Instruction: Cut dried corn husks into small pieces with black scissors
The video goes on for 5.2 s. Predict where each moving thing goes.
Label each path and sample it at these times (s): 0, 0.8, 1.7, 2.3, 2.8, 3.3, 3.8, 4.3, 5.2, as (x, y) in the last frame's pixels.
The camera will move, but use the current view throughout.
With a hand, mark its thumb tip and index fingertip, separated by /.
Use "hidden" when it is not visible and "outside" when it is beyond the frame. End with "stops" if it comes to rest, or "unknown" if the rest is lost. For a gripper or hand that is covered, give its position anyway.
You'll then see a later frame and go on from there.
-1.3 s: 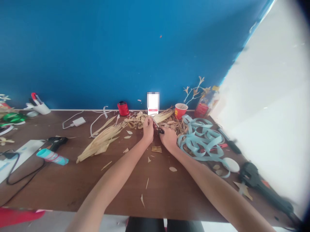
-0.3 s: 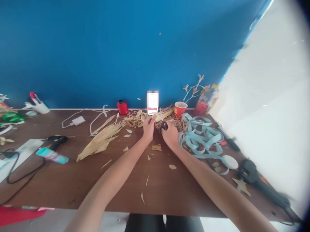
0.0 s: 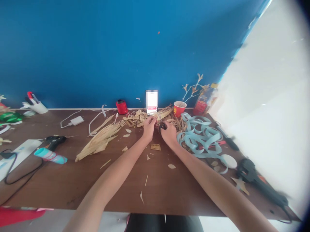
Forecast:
small dried corn husk piece: (155, 118) (155, 118) (155, 118) (155, 118) (155, 118) (159, 121) (160, 121) (158, 120) (154, 116)
left hand: (157, 117)/(157, 120) (157, 118)/(157, 121) (156, 117)/(154, 124) (155, 118)/(153, 121) (155, 118)/(154, 122) (159, 121)/(159, 122) (161, 123)/(161, 124) (159, 118)/(158, 120) (156, 117)/(156, 120)
right hand: (162, 127)/(160, 123) (161, 129)/(159, 125) (162, 128)/(158, 125) (160, 129)/(158, 127) (162, 129)/(159, 126) (165, 125)/(166, 118) (163, 126)/(163, 121) (163, 127)/(161, 123) (161, 129)/(159, 126)

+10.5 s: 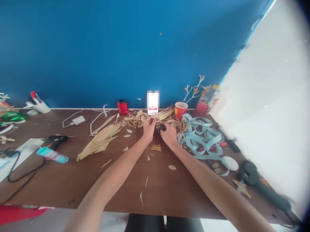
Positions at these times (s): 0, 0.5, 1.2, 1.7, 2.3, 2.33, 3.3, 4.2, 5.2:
black scissors: (161, 125) (160, 125) (170, 121) (171, 120) (172, 120) (171, 120) stops
small dried corn husk piece: (155, 117) (155, 117) (163, 121) stops
left hand: (157, 118)/(156, 119) (157, 118)/(157, 121) (161, 120)/(163, 125) (162, 121)/(165, 121) (164, 122)/(163, 128) (164, 122)/(162, 128) (164, 123)/(163, 130) (163, 121)/(163, 128) (164, 121)/(164, 127)
right hand: (161, 130)/(160, 125) (161, 129)/(160, 126) (166, 125)/(168, 117) (167, 121)/(171, 116) (167, 121)/(171, 114) (167, 121)/(171, 114) (168, 123)/(171, 116) (167, 123)/(169, 117) (165, 124)/(168, 116)

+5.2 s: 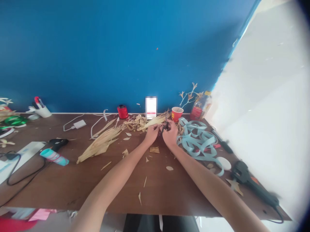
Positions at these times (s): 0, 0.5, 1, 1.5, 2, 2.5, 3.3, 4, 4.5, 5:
left hand: (161, 124)/(161, 130) (160, 124)/(157, 131) (159, 124)/(156, 131) (160, 124)/(161, 129) (160, 123)/(161, 129) (158, 122)/(161, 122) (160, 124)/(163, 126) stops

